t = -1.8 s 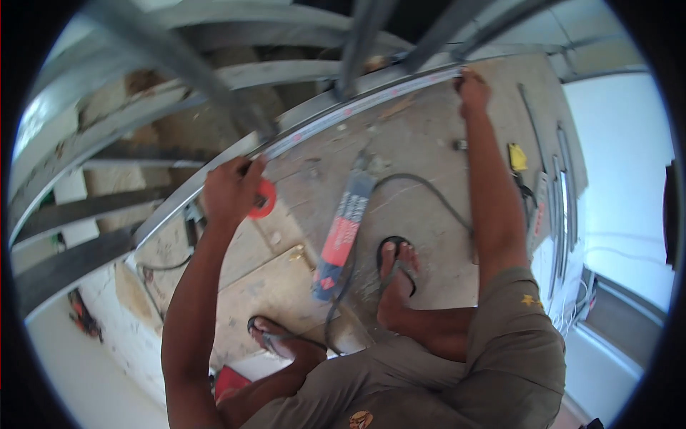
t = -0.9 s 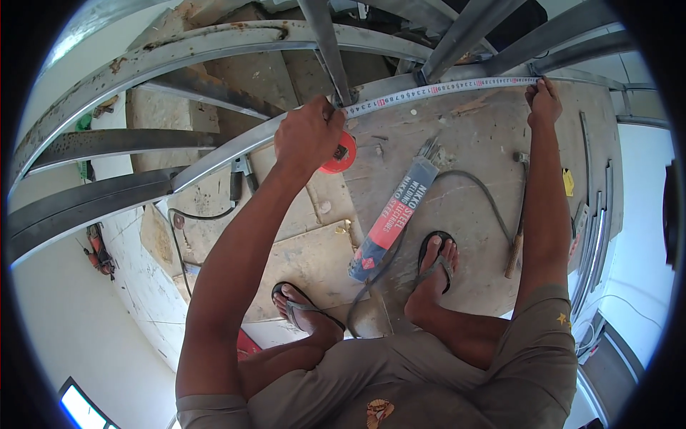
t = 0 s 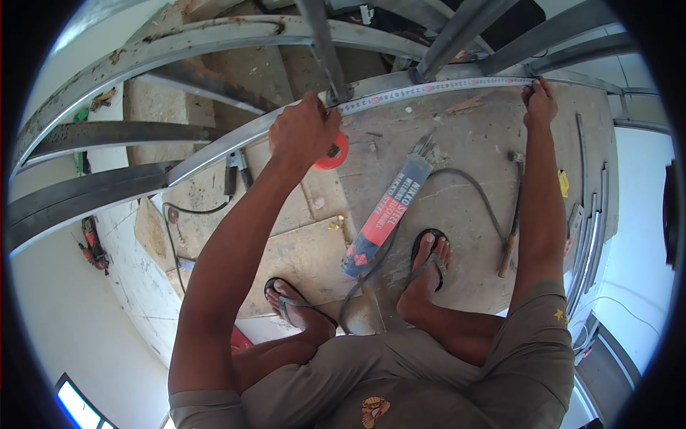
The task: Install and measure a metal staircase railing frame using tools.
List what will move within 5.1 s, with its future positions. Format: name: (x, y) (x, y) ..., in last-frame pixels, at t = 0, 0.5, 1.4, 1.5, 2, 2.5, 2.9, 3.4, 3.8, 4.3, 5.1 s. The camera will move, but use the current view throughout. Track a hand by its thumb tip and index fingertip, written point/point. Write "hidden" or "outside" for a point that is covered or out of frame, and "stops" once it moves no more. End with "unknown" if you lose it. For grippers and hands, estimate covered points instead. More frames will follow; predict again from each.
red tape measure: (333, 151) (273, 174) (228, 197) (218, 199) (213, 195) (209, 194) (207, 195) (207, 195) (208, 194) (210, 194) (338, 156)
left hand: (336, 114)/(315, 115) (280, 135)/(263, 135) (225, 164)/(224, 166) (217, 167)/(216, 170) (212, 161)/(211, 164) (209, 159)/(206, 165) (208, 159)/(206, 167) (208, 160)/(205, 167) (209, 158)/(204, 166) (209, 156)/(203, 166) (357, 118)/(342, 124)
right hand: (535, 81)/(535, 75) (510, 91)/(511, 85) (449, 82)/(449, 75) (438, 83)/(438, 76) (433, 84)/(436, 76) (428, 84)/(434, 77) (428, 82)/(433, 76) (426, 81)/(431, 74) (426, 81)/(430, 74) (427, 81)/(430, 73) (538, 86)/(539, 81)

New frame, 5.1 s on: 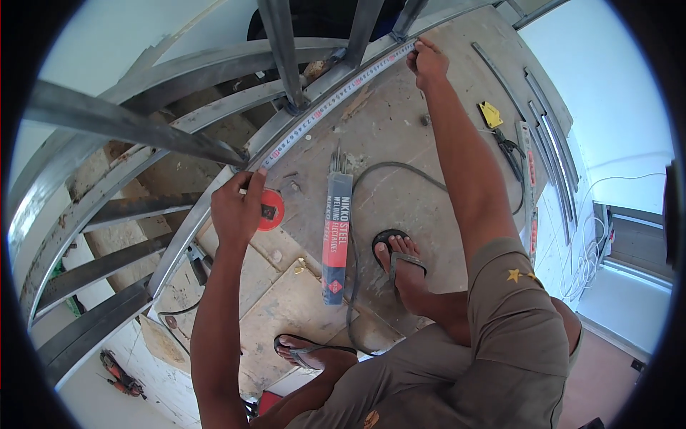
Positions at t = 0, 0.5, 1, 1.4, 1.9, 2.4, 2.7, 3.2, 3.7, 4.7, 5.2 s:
red tape measure: (268, 210) (258, 204) (271, 216) (276, 278) (228, 265) (241, 290) (254, 283) (318, 235) (344, 143) (316, 149) (302, 160)
left hand: (261, 173)/(255, 182) (252, 165)/(245, 179) (272, 182)/(264, 189) (271, 246)/(266, 243) (221, 241)/(213, 243) (233, 261)/(228, 258) (234, 257)/(240, 258) (212, 248)/(217, 243) (201, 225)/(207, 225) (198, 221)/(190, 212) (203, 214)/(197, 208)
right hand: (415, 43)/(415, 38) (405, 37)/(404, 33) (419, 39)/(421, 33) (306, 136)/(303, 129) (257, 168)/(255, 161) (266, 168)/(264, 160) (235, 234)/(231, 224) (287, 234)/(306, 227) (318, 133)/(333, 126) (285, 146)/(298, 137) (267, 150)/(280, 145)

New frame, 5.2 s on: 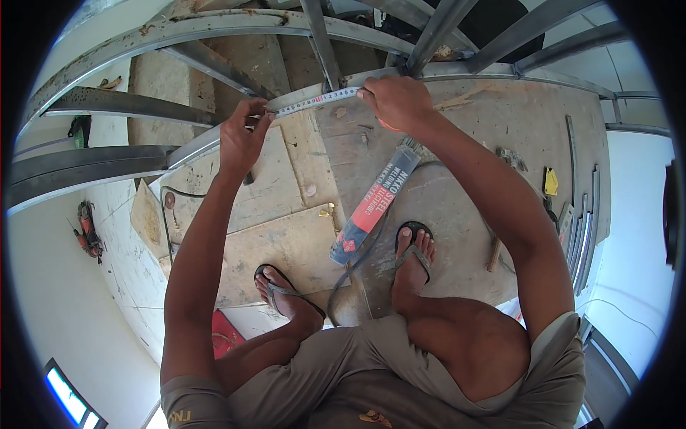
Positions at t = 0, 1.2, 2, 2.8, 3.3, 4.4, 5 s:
left hand: (270, 115)/(266, 107) (270, 121)/(267, 116) (275, 120)/(278, 124) stops

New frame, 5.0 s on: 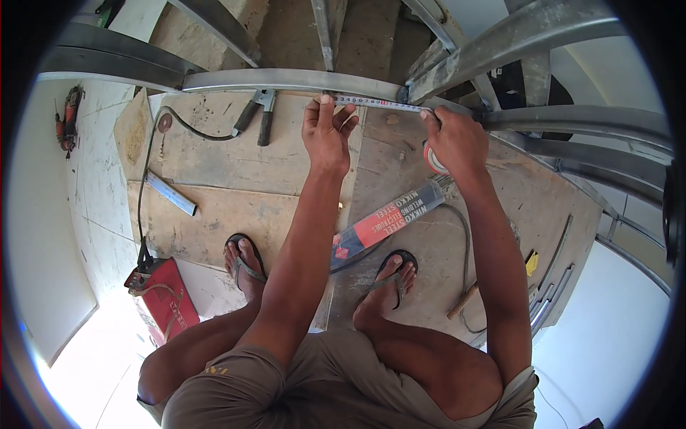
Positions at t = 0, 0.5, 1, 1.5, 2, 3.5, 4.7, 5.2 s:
red tape measure: (436, 158) (437, 157) (436, 157) (439, 156) (396, 158) (352, 142) stops
left hand: (325, 97)/(327, 99) (327, 99)/(330, 100) (327, 99)/(330, 99) (328, 98)/(331, 99) (273, 104)/(276, 102) (244, 97)/(248, 93) stops
right hand: (427, 114)/(440, 124) (427, 115)/(440, 124) (427, 115)/(440, 124) (427, 113)/(442, 123) (375, 121)/(390, 125) (341, 100)/(357, 112) stops

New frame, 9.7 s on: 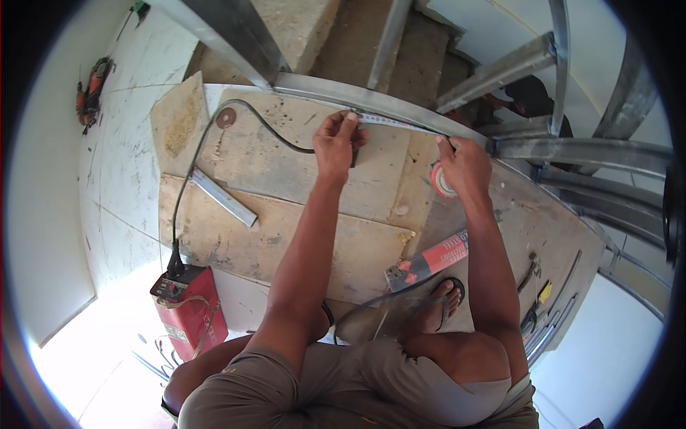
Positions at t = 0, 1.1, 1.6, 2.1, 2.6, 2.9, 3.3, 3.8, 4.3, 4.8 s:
red tape measure: (444, 179) (488, 228) (511, 268) (516, 270) (524, 249) (524, 229) (520, 229) (511, 226) (495, 203) (504, 220)
left hand: (353, 116)/(353, 114) (408, 139)/(405, 138) (476, 182)/(471, 180) (482, 189)/(476, 186) (484, 185)/(478, 179) (481, 163)/(475, 156) (479, 161)/(470, 149) (458, 159)/(454, 153) (424, 139)/(420, 133) (451, 158)/(445, 151)
right hand: (440, 138)/(451, 153) (477, 194)/(482, 202) (510, 238)/(508, 247) (511, 241)/(508, 246) (525, 218)/(521, 228) (528, 196)/(523, 206) (524, 196)/(519, 204) (511, 193)/(509, 203) (495, 170)/(496, 179) (508, 186)/(506, 195)

